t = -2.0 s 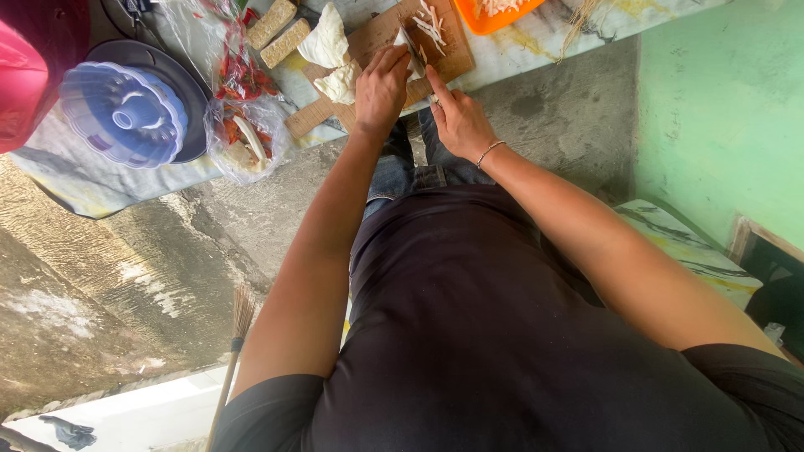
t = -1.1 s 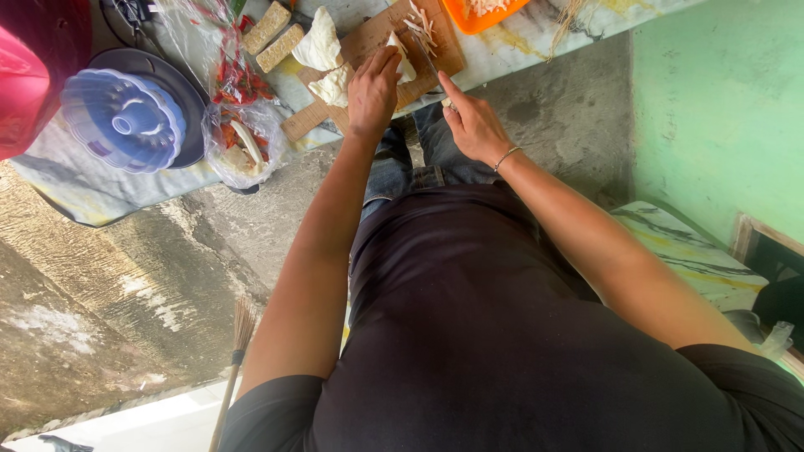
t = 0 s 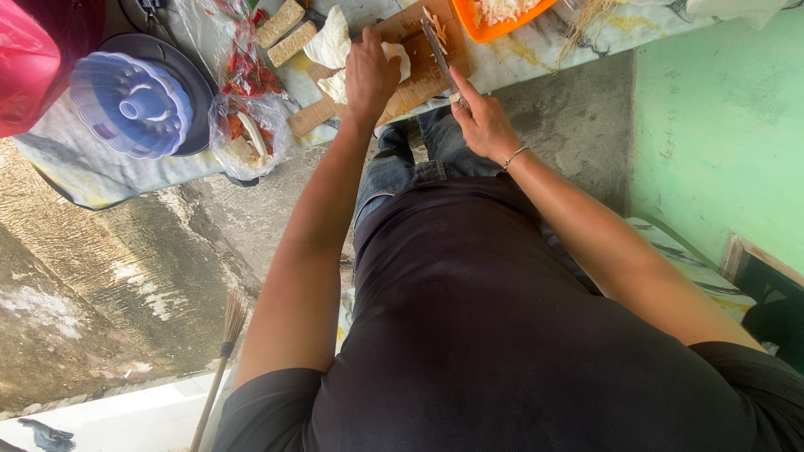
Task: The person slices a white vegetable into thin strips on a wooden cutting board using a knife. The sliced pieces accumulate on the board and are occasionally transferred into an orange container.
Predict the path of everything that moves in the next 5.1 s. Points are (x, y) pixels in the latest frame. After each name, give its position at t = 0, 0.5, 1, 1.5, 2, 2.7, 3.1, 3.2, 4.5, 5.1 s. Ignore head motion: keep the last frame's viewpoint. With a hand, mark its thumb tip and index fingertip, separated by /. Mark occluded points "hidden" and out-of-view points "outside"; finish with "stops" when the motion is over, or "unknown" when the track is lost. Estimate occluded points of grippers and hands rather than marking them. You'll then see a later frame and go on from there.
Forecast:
kitchen knife: (443, 65) (425, 73) (417, 73) (430, 74) (432, 74) (422, 60) (432, 73) (438, 75) (432, 65) (428, 63)
white vegetable wedge: (394, 62) (402, 64) (401, 70) (407, 67) (411, 64) stops
left hand: (388, 62)/(374, 43) (402, 85)/(392, 57) (403, 91)/(393, 62) (403, 96)/(395, 55) (409, 92)/(401, 49) (412, 94)/(402, 49) (412, 91)/(403, 47) (412, 91)/(403, 47) (420, 82)/(408, 43) (414, 91)/(403, 49)
right hand: (453, 104)/(452, 65) (440, 115)/(436, 75) (434, 114)/(428, 74) (446, 116)/(440, 76) (441, 116)/(441, 76) (435, 104)/(433, 65) (448, 115)/(445, 75) (455, 120)/(451, 80) (444, 106)/(441, 64) (443, 107)/(436, 66)

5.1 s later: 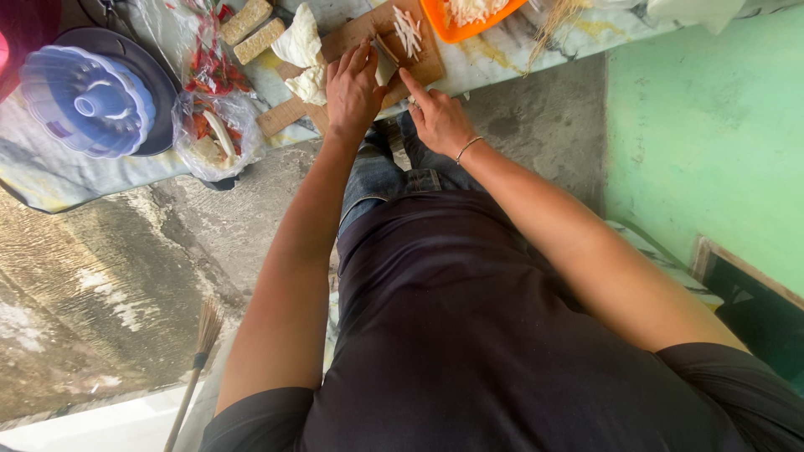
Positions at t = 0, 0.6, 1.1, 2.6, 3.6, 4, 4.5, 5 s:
kitchen knife: (396, 63) (391, 66) (395, 68) (395, 66) (403, 76) (403, 75) (415, 67) (408, 77)
right hand: (411, 107)/(404, 65) (410, 112)/(404, 70) (411, 111)/(402, 67) (413, 113)/(406, 70) (418, 117)/(411, 75) (413, 116)/(407, 74) (423, 110)/(420, 69) (420, 118)/(415, 76)

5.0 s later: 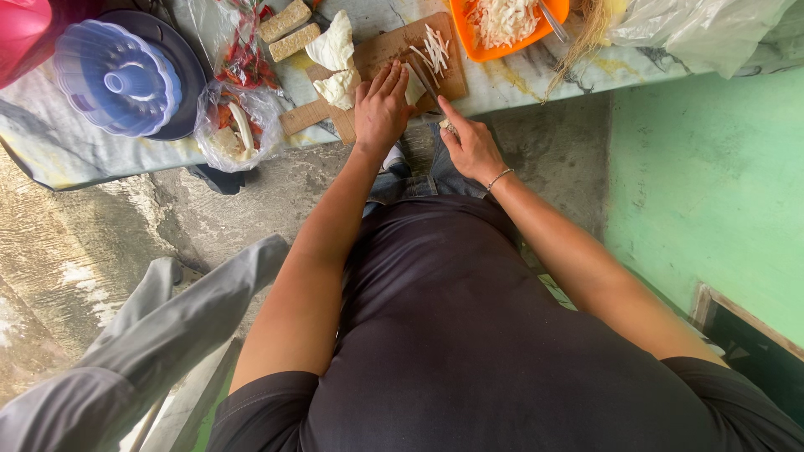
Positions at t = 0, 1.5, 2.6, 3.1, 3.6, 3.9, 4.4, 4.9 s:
kitchen knife: (433, 92) (436, 105) (423, 95) (425, 103) (420, 101) (420, 101) (417, 94) (424, 103)
left hand: (410, 112)/(404, 68) (409, 111)/(402, 71) (418, 114)/(405, 80) (408, 117)/(401, 81) (410, 116)/(401, 84) (413, 117)/(401, 88) (412, 114)/(401, 91) (411, 114)/(398, 82)
right hand: (441, 131)/(440, 92) (447, 142)/(445, 104) (432, 138)/(428, 98) (437, 142)/(433, 105) (430, 142)/(428, 106) (430, 145)/(430, 111) (423, 131)/(419, 91) (435, 144)/(432, 108)

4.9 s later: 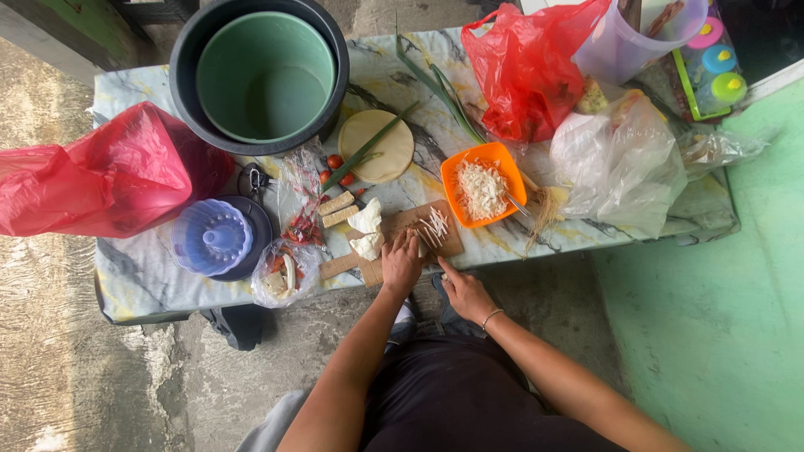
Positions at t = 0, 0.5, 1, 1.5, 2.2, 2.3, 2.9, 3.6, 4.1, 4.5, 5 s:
left hand: (424, 260)/(415, 237) (423, 257)/(416, 235) (424, 255)/(422, 242) (424, 251)/(422, 237) (422, 253)/(420, 238) (420, 251)/(418, 235) (415, 248)/(415, 225) (418, 216)/(430, 216) (420, 217)/(423, 218) (420, 213)/(423, 215) (409, 206)/(414, 214)
right hand: (443, 282)/(440, 255) (440, 271)/(438, 245) (441, 277)/(440, 249) (451, 278)/(450, 249) (443, 276)/(441, 248) (445, 275)/(442, 248) (442, 271)/(444, 241) (449, 265)/(450, 236) (449, 267)/(449, 240) (452, 272)/(451, 246) (459, 276)/(460, 250)

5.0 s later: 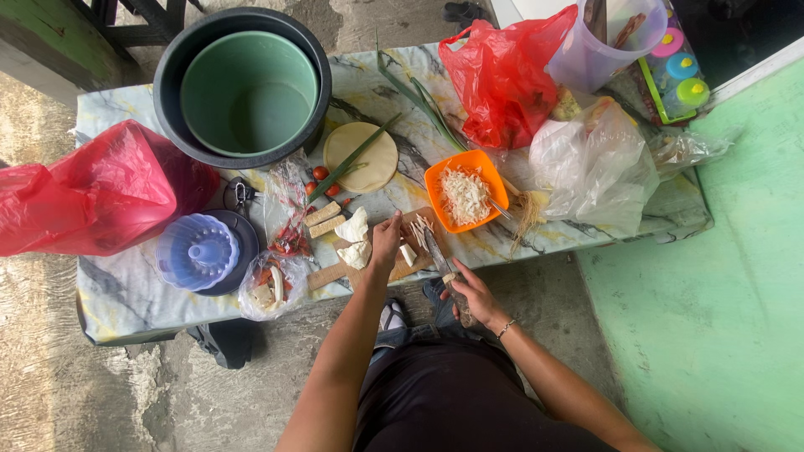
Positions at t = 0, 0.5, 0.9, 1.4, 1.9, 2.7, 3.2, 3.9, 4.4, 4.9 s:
kitchen knife: (440, 259) (438, 252) (435, 242) (428, 245) (424, 245) (428, 245) (429, 243) (435, 243) (427, 246) (435, 248)
white vegetable wedge: (408, 254) (417, 240) (417, 236) (415, 238) (414, 240) (417, 238) stops
left hand: (401, 217)/(405, 225) (411, 245)/(409, 229) (417, 248)/(412, 230) stops
right hand: (454, 282)/(453, 257) (448, 277)/(445, 251) (444, 271)/(441, 243) (437, 273)/(434, 244) (434, 272)/(431, 244) (433, 274)/(434, 245) (432, 271)/(434, 244) (443, 279)/(444, 250) (431, 276)/(433, 247) (441, 275)/(443, 248)

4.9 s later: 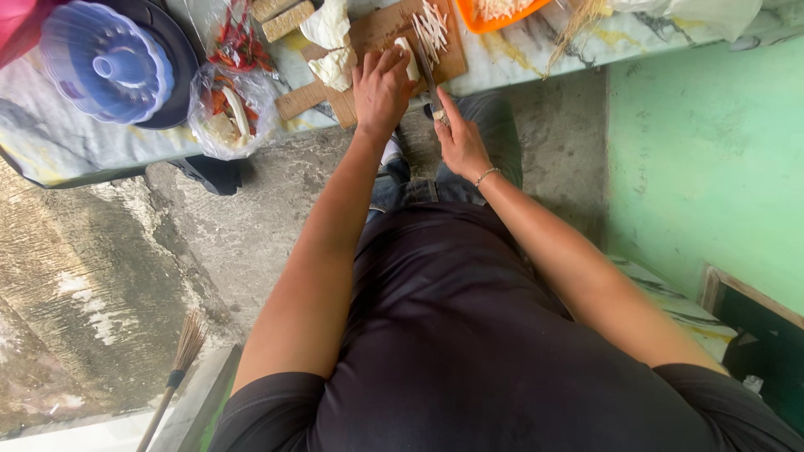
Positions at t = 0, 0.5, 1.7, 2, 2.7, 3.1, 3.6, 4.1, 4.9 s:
kitchen knife: (431, 83) (426, 79) (438, 56) (468, 55) (465, 68) (466, 72) (445, 74) (470, 63) (468, 82)
white vegetable wedge: (407, 59) (409, 61) (405, 58) (402, 48) (404, 60) (402, 77) (281, 93) (277, 96) (269, 100)
white leafy vegetable chunk: (333, 68) (333, 68) (333, 68) (333, 68) (333, 68) (333, 68) (333, 68) (333, 68) (445, 53)
left hand: (411, 84)/(407, 53) (412, 85)/(407, 54) (425, 84)/(402, 45) (438, 75)/(436, 65) (415, 73)/(406, 44) (407, 78)/(398, 67) (288, 90)/(280, 87) (290, 97)/(259, 88) (390, 97)/(395, 58)
right hand: (436, 122)/(442, 84) (428, 124)/(435, 84) (442, 99)/(458, 55) (466, 97)/(489, 53) (465, 114)/(487, 72) (464, 120)/(488, 78) (459, 121)/(472, 68) (489, 107)/(498, 46) (488, 108)/(483, 60)

